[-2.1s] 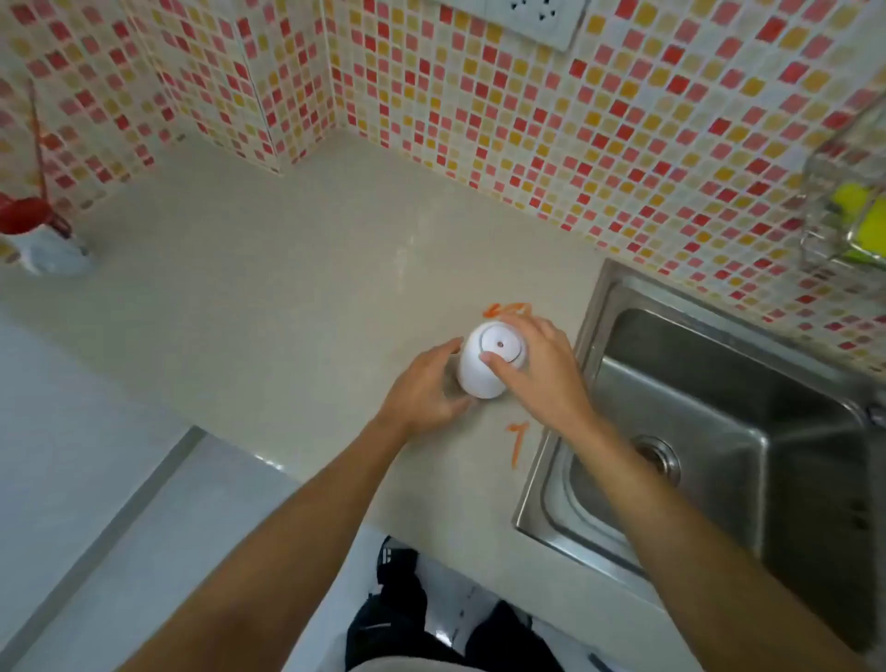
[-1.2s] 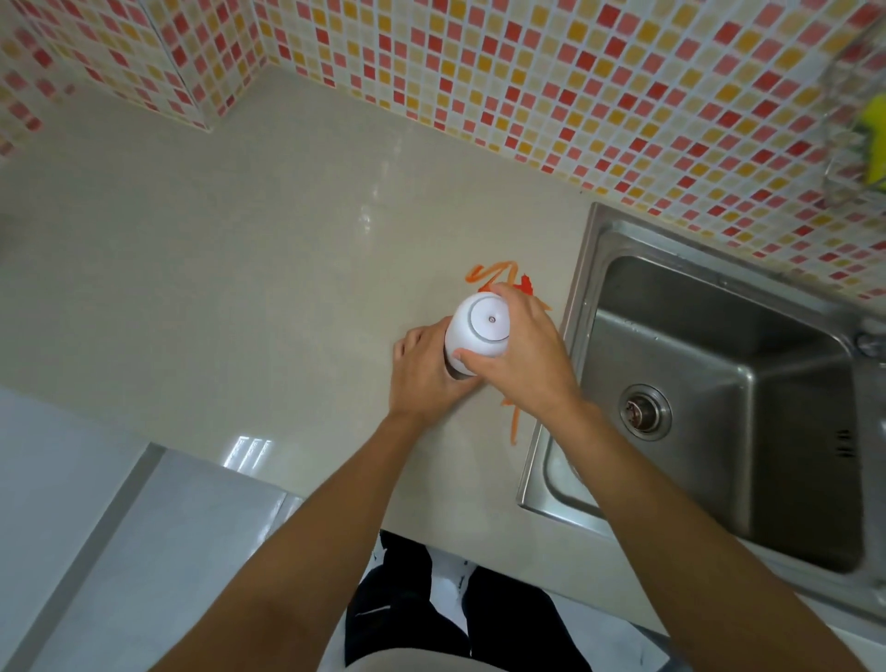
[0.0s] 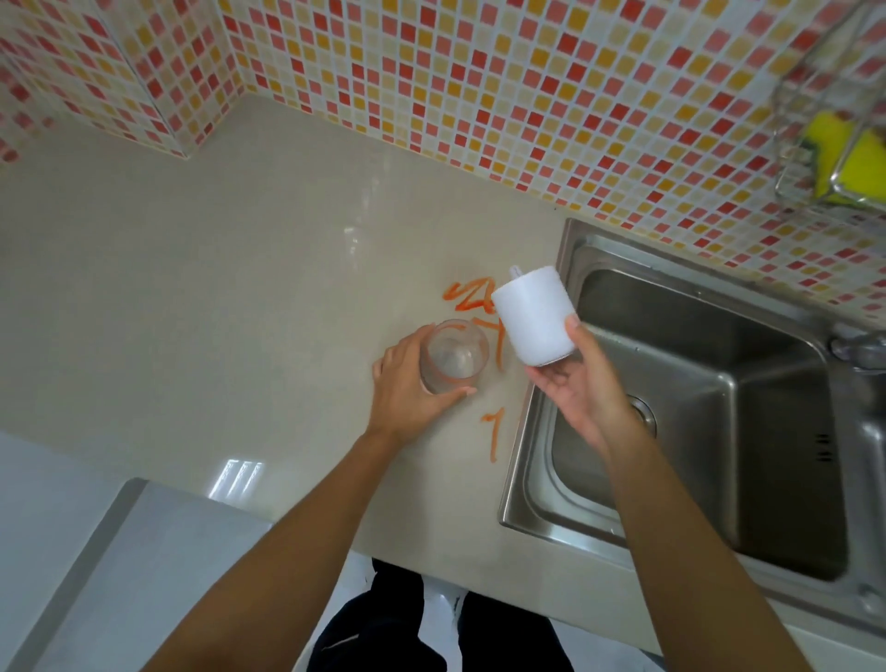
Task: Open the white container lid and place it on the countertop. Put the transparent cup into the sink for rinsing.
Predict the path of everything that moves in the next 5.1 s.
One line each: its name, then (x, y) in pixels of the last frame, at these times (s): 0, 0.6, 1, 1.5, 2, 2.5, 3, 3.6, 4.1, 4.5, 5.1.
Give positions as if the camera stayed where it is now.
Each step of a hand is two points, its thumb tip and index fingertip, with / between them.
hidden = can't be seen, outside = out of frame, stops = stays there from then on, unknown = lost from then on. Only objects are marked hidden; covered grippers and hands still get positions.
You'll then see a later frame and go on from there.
white container lid: (536, 316) (543, 239) (535, 239) stops
transparent cup: (454, 356) (456, 330) (473, 329) (577, 380) (654, 448) (651, 447) (649, 440) (717, 405) (862, 360) (884, 356) outside
left hand: (474, 387)/(435, 328) (478, 358)/(450, 305) (497, 358)/(464, 301) (604, 417)/(573, 349) (664, 484)/(647, 415) (644, 473)/(646, 426) (619, 448)/(652, 422) (710, 428)/(724, 372) (866, 400)/(848, 327) (884, 393)/(876, 325) outside/(880, 344)
right hand: (562, 324)/(551, 325) (511, 261)/(563, 235) (510, 273)/(568, 228) (653, 419)/(673, 392) (722, 522)/(738, 498) (718, 524)/(725, 502) (718, 525)/(727, 504) (731, 516)/(716, 521) outside (865, 361)/(847, 364) (872, 358)/(860, 362)

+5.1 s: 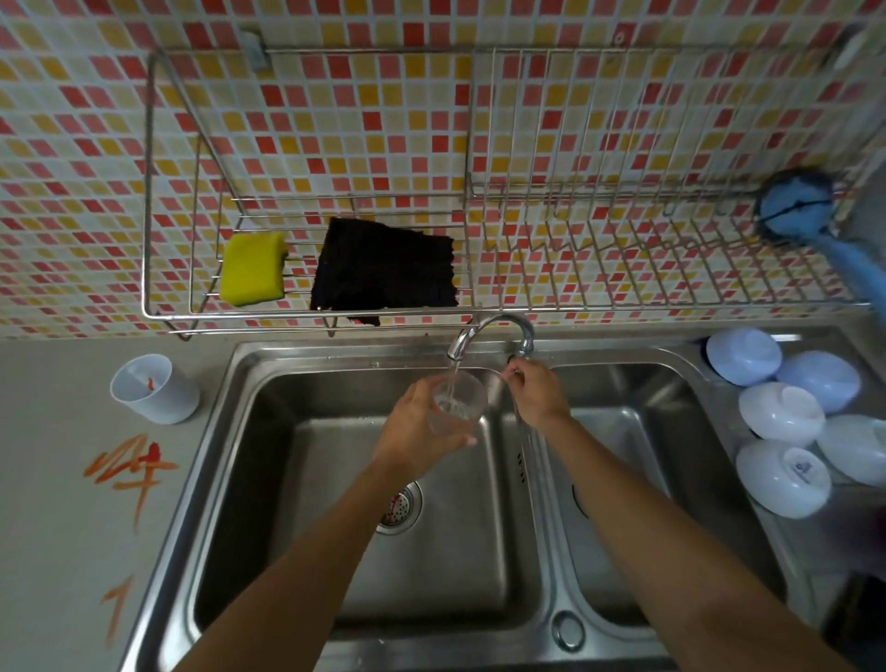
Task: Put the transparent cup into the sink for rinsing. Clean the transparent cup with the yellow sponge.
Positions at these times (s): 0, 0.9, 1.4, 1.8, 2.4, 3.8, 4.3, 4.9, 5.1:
transparent cup: (457, 402) (454, 393) (475, 392) (470, 398) (434, 464) (383, 492) (379, 497) (259, 448) (221, 411)
left hand: (476, 440)/(445, 375) (478, 428)/(447, 366) (495, 422)/(464, 366) (493, 427)/(458, 371) (450, 490)/(429, 440) (372, 514)/(379, 460) (380, 518)/(374, 465) (275, 481)/(230, 415) (252, 444)/(185, 378)
right hand: (509, 373)/(505, 379) (537, 368)/(528, 366) (529, 477)/(541, 447) (541, 493)/(535, 453) (538, 489)/(528, 456) (531, 484)/(531, 452) (528, 483)/(531, 451) (329, 442)/(334, 393) (245, 341)/(236, 297)

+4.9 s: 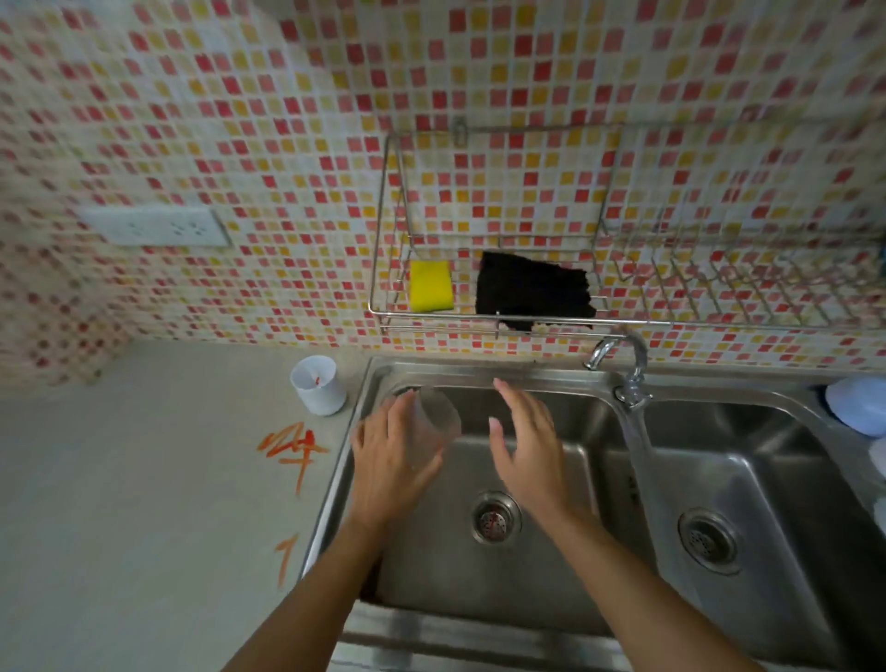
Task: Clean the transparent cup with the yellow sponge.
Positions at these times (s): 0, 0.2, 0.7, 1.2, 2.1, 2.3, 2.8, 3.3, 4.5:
transparent cup: (432, 420) (413, 385) (397, 378) (414, 390) (478, 397) (489, 397) (504, 394) (500, 378) (498, 382)
yellow sponge: (431, 285) (431, 285) (416, 279) (464, 327) (500, 407) (498, 418) (508, 408) (511, 396) (503, 405)
left hand: (444, 448)/(412, 392) (432, 414)/(392, 355) (407, 410)/(381, 350) (418, 416)/(405, 360) (490, 423)/(480, 364) (496, 419)/(485, 364) (513, 420)/(501, 364) (518, 424)/(482, 348) (501, 415)/(491, 354)
right hand: (492, 419)/(496, 380) (462, 323)/(456, 291) (394, 287)/(415, 259) (460, 340)/(455, 293) (512, 425)/(490, 407) (516, 440)/(490, 420) (534, 431)/(507, 414) (518, 398)/(513, 398) (520, 421)/(500, 404)

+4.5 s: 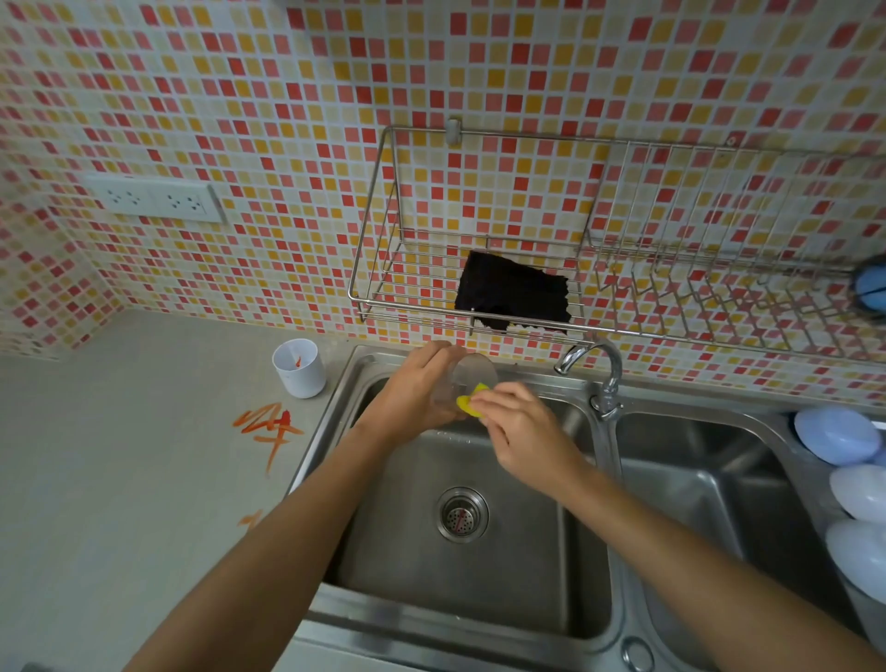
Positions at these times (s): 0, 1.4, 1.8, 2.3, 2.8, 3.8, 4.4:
yellow sponge: (472, 402) (477, 392) (471, 399) (484, 408) (482, 406) (486, 379) (480, 410)
right hand: (487, 419)/(469, 400) (495, 411)/(475, 397) (495, 415)/(467, 395) (508, 428)/(477, 410) (494, 432)/(479, 407) (505, 403)/(481, 385) (504, 432)/(480, 416)

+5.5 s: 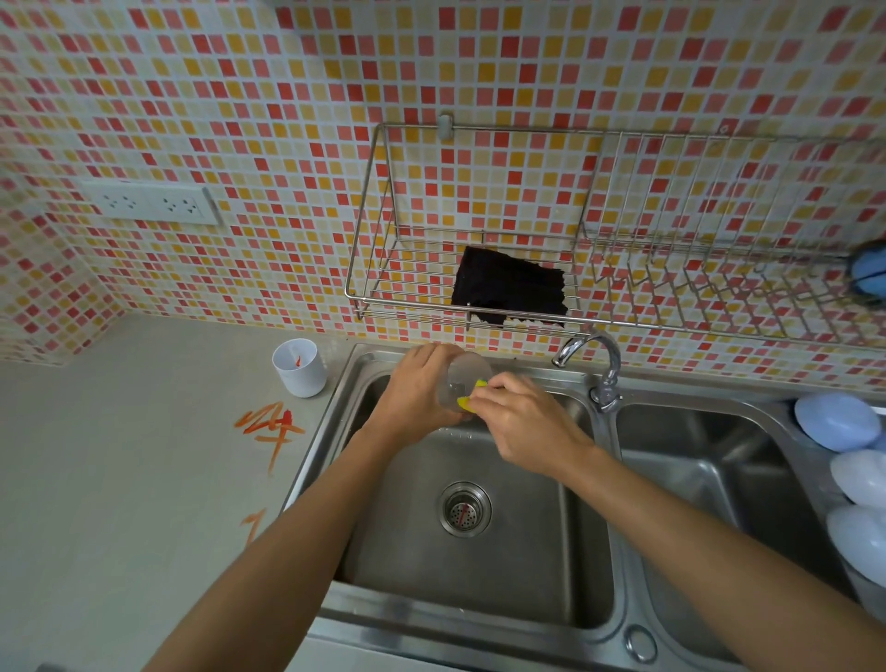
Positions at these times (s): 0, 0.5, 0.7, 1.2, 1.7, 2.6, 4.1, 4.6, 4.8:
yellow sponge: (471, 398) (494, 372) (482, 392) (482, 390) (474, 384) (479, 381) (466, 390) (471, 369) (469, 393)
left hand: (475, 412)/(463, 351) (470, 410)/(468, 342) (473, 416)/(477, 351) (473, 413)/(476, 350) (477, 399)/(459, 328) (476, 401)/(472, 336) (478, 400)/(446, 338) (467, 416)/(462, 349) (461, 413)/(463, 352)
right hand: (491, 417)/(472, 404) (510, 389)/(494, 375) (505, 413)/(481, 398) (504, 413)/(485, 400) (486, 389)/(487, 390) (502, 402)/(478, 384) (477, 404)/(472, 388) (494, 397)/(475, 374) (495, 418)/(470, 399)

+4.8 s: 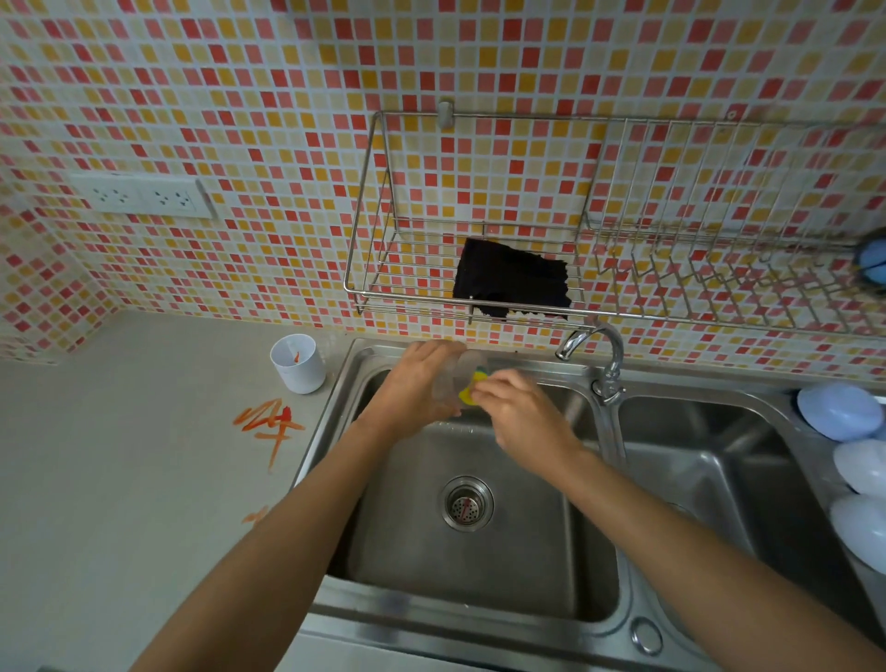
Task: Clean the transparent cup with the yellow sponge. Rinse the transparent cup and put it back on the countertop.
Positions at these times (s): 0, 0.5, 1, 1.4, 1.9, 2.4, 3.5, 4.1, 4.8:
transparent cup: (462, 378) (454, 389) (453, 391) (432, 386) (429, 399) (429, 412) (402, 405) (404, 401) (516, 396)
yellow sponge: (472, 388) (471, 391) (468, 401) (479, 423) (496, 434) (501, 453) (437, 249) (423, 266) (424, 268)
left hand: (464, 408)/(465, 346) (455, 416)/(460, 359) (451, 417)/(457, 359) (425, 410)/(435, 352) (431, 422)/(436, 367) (428, 435)/(437, 379) (399, 429)/(414, 380) (409, 422)/(411, 372) (521, 423)/(507, 364)
right hand: (499, 413)/(474, 394) (487, 429)/(467, 401) (472, 423)/(453, 405) (482, 430)/(471, 417) (493, 422)/(496, 423) (503, 450)/(488, 443) (422, 239)/(435, 232) (423, 247)/(419, 250) (604, 400)/(619, 376)

